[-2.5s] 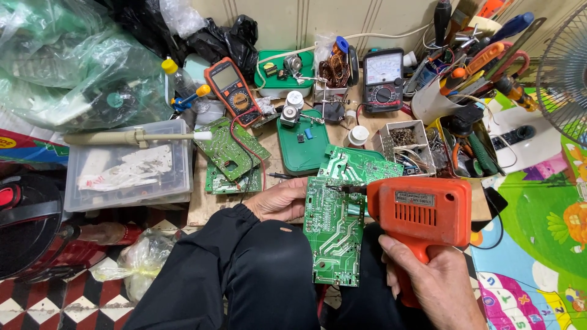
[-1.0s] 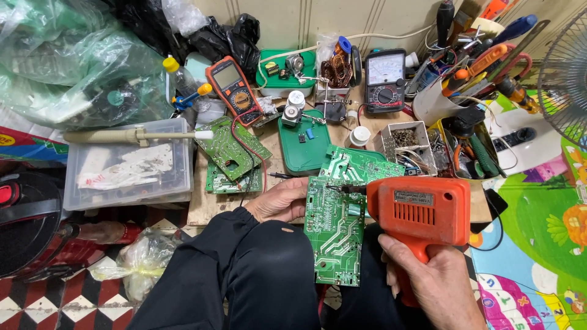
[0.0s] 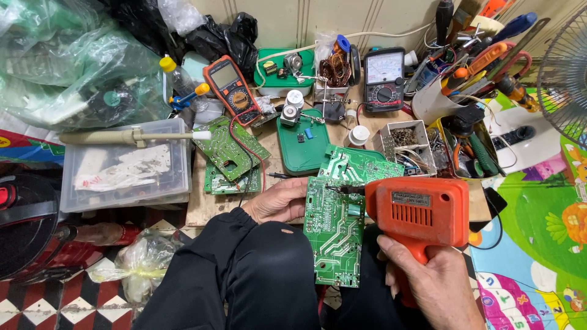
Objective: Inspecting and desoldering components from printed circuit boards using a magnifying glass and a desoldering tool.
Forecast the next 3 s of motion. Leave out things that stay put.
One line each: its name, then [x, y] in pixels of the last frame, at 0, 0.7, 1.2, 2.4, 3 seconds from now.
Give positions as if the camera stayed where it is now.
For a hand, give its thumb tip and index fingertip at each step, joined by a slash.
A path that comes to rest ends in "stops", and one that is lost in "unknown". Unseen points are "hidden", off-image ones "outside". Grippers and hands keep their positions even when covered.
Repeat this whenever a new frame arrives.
orange soldering gun: [415, 210] [413, 214] [415, 211] [439, 210] [451, 207]
left hand: [313, 190]/[329, 185] [313, 190]/[328, 184] [310, 190]/[325, 183] [292, 179]/[299, 176] [279, 178]/[282, 171]
right hand: [387, 246]/[386, 252] [386, 250]/[387, 250] [385, 246]/[386, 250] [401, 240]/[394, 248] [412, 232]/[399, 246]

